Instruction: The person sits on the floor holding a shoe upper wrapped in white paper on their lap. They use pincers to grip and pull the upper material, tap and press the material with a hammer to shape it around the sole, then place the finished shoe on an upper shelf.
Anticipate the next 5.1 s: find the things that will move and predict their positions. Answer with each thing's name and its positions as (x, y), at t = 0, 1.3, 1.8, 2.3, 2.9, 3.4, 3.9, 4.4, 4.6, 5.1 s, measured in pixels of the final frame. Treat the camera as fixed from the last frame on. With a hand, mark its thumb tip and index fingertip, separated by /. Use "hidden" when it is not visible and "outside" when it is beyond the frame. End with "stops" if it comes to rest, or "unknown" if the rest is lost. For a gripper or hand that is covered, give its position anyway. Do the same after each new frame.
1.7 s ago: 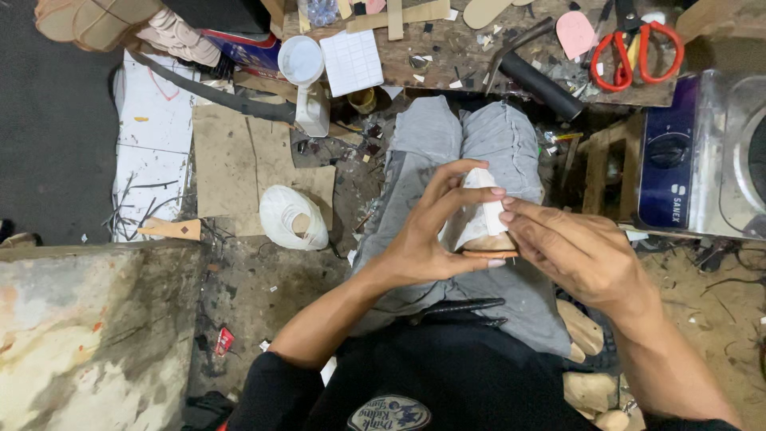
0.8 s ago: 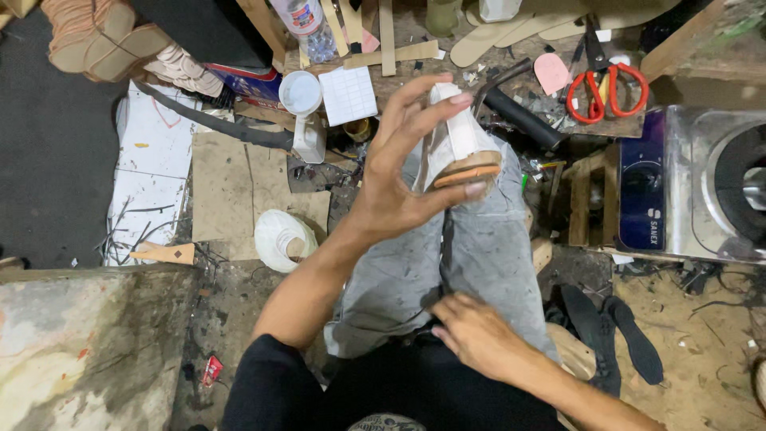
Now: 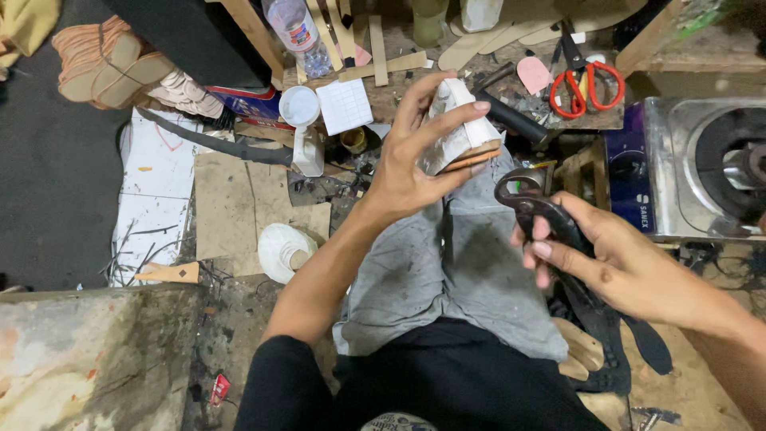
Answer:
white shoe upper on a wooden last: (462, 129) (455, 106) (437, 98) (453, 108) (451, 160) (464, 212) (476, 225) (473, 218) stops
black metal pincers: (548, 233) (517, 140) (482, 118) (495, 125) (480, 301) (473, 311) stops
left hand: (478, 169)/(481, 111) (466, 147)/(478, 87) (436, 119)/(445, 61) (460, 135)/(467, 75) (455, 187)/(461, 158) (466, 229)/(481, 228) (463, 250)/(502, 249) (471, 246)/(494, 240) (459, 240)/(498, 223) (485, 243)/(462, 161)
right hand: (542, 253)/(531, 236) (501, 178)/(530, 166) (476, 160)/(483, 144) (515, 180)/(529, 149) (483, 325)/(476, 301) (483, 187)/(447, 175) (504, 207)/(479, 202) (496, 199)/(479, 196) (496, 186)/(476, 145) (528, 233)/(532, 195)

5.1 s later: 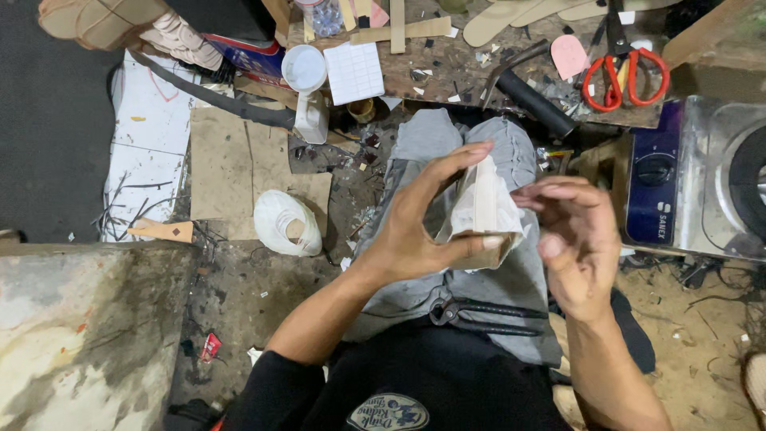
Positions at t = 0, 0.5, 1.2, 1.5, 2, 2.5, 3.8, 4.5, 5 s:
white shoe upper on a wooden last: (485, 212) (482, 233) (459, 232) (458, 240) (443, 167) (443, 168) (428, 159) (466, 193) (456, 155)
left hand: (492, 244)/(480, 154) (487, 280)/(473, 205) (441, 265)/(414, 210) (402, 217)/(452, 218) (418, 161)/(433, 153) (415, 161)/(433, 157) (436, 198)/(410, 142) (414, 168)/(400, 118) (400, 124)/(387, 96)
right hand: (541, 239)/(550, 198) (495, 271)/(522, 239) (479, 275)/(489, 264) (485, 291)/(487, 284) (499, 262)/(513, 235) (506, 256)/(507, 244) (458, 248)/(499, 247) (525, 242)/(492, 217) (483, 314)/(486, 296)

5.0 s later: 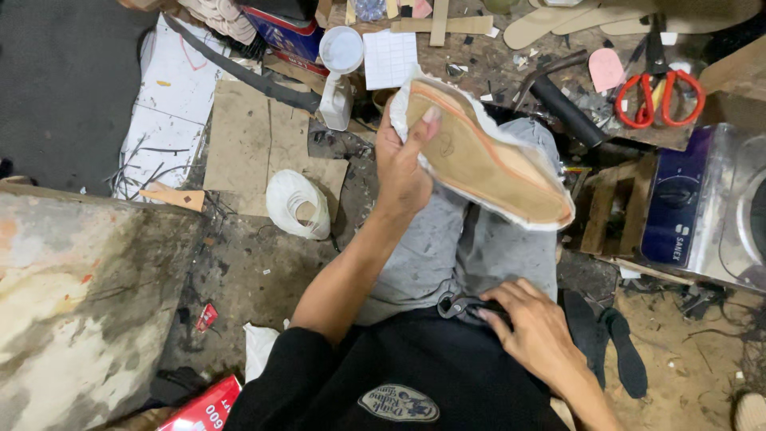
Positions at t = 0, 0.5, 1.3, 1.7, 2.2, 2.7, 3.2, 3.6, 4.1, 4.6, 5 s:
white shoe upper on a wooden last: (481, 153) (485, 158) (486, 160) (484, 156) (491, 153) (492, 147) (492, 155) (500, 203) (479, 147) (478, 161) (465, 153)
black metal pincers: (476, 311) (515, 275) (465, 229) (449, 212) (463, 213) (458, 195) (439, 230) (444, 268) stops
left hand: (430, 116)/(420, 87) (430, 184)/(431, 150) (424, 202)/(428, 173) (420, 188)/(430, 152) (433, 172)/(437, 143) (422, 189)/(440, 138) (422, 187)/(438, 142) (399, 201)/(440, 185) (470, 173)/(473, 136) (468, 170)/(473, 143) (447, 132)/(463, 134)
right hand: (484, 316)/(489, 299) (493, 254)/(487, 244) (446, 237)/(457, 235) (439, 220)/(454, 217) (454, 212)/(466, 212) (451, 203)/(458, 191) (437, 240)/(451, 236) (544, 195)/(541, 178) (485, 247)/(508, 215) (548, 218)/(547, 214) (543, 212)/(542, 209)

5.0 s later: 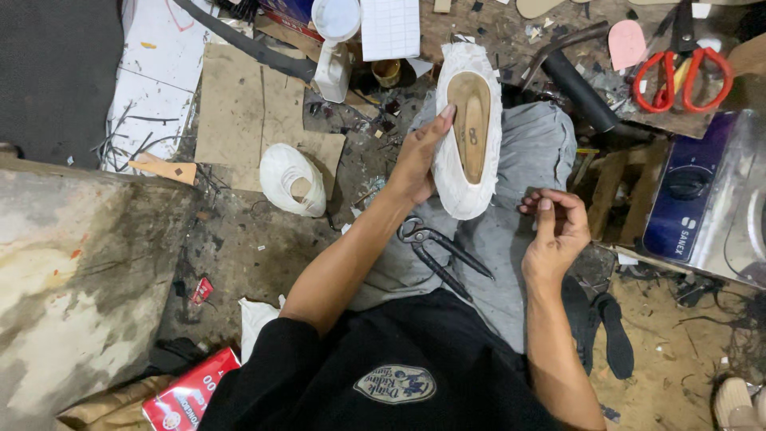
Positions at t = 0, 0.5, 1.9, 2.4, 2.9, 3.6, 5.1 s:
white shoe upper on a wooden last: (467, 132) (469, 127) (503, 123) (526, 146) (521, 129) (505, 121) (495, 144)
black metal pincers: (440, 253) (440, 253) (570, 213) (582, 221) (563, 180) (545, 216) (527, 169)
left hand: (449, 109)/(466, 111) (446, 101)/(470, 104) (482, 108)/(494, 58) (513, 160)/(543, 120) (502, 139)/(532, 99) (496, 128)/(508, 35) (480, 132)/(479, 37)
right hand: (545, 197)/(544, 194) (543, 195)/(541, 191) (545, 219)/(541, 206) (539, 238)/(540, 220) (547, 204)/(583, 188) (506, 194)/(509, 197) (510, 194)/(544, 180)

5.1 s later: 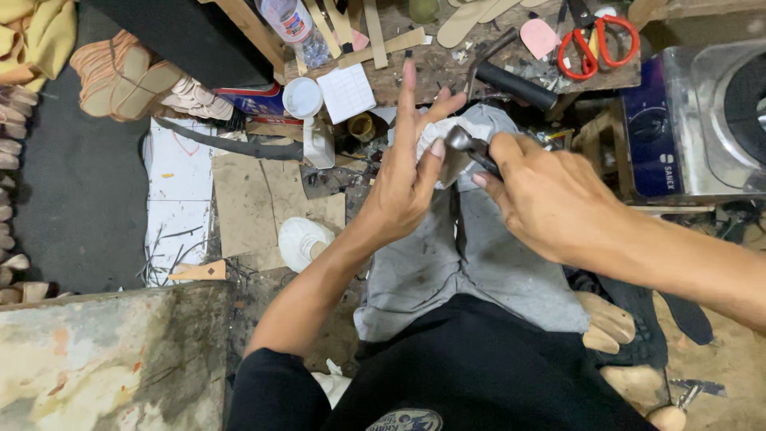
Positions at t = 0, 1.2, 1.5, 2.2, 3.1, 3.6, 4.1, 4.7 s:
white shoe upper on a wooden last: (450, 146) (437, 145) (445, 149) (433, 156) (434, 164) (429, 166) (432, 168) (424, 177)
black metal pincers: (479, 154) (457, 172) (475, 198) (465, 220) (451, 251) (426, 231) (447, 249) (448, 311)
left hand: (437, 142)/(403, 72) (431, 143)/(411, 67) (429, 159)/(416, 78) (416, 170)/(404, 98) (411, 195)/(406, 138) (406, 199)/(407, 160) (406, 213)/(414, 175) (373, 196)/(386, 166)
right hand: (487, 185)/(511, 163) (466, 183)/(473, 164) (460, 209)/(469, 204) (450, 232)/(442, 230) (444, 234)/(417, 244) (417, 242)/(432, 239) (431, 251)/(423, 259) (457, 300)/(447, 285)

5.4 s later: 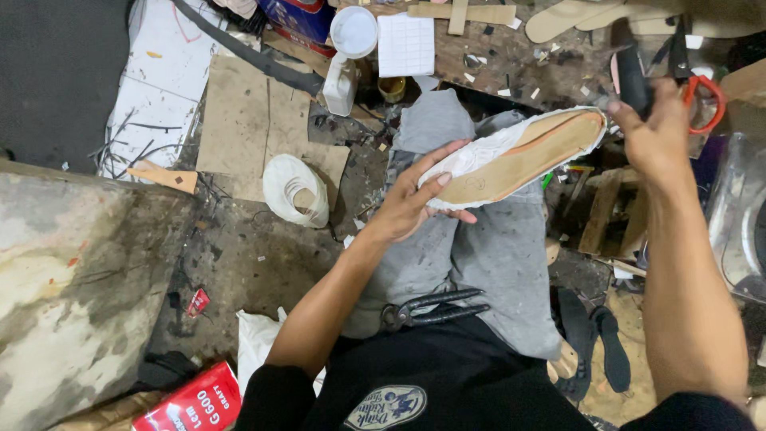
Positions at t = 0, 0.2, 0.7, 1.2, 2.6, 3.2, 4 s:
white shoe upper on a wooden last: (512, 157) (521, 159) (530, 155) (532, 154) (541, 138) (518, 140) (468, 215)
black-handled cobbler's hammer: (632, 78) (649, 158) (522, 221) (569, 282) (539, 256) (546, 229) (715, 323)
left hand: (448, 177)/(464, 143) (456, 178)/(472, 144) (467, 188)/(482, 141) (468, 195)/(482, 143) (480, 189)/(482, 132) (458, 176)/(466, 126) (474, 126)/(513, 166)
right hand: (600, 94)/(625, 74) (585, 195)/(596, 182) (504, 245)/(518, 240) (526, 267)/(535, 245) (507, 236)/(532, 227) (519, 237)/(526, 238) (620, 271)/(603, 241)

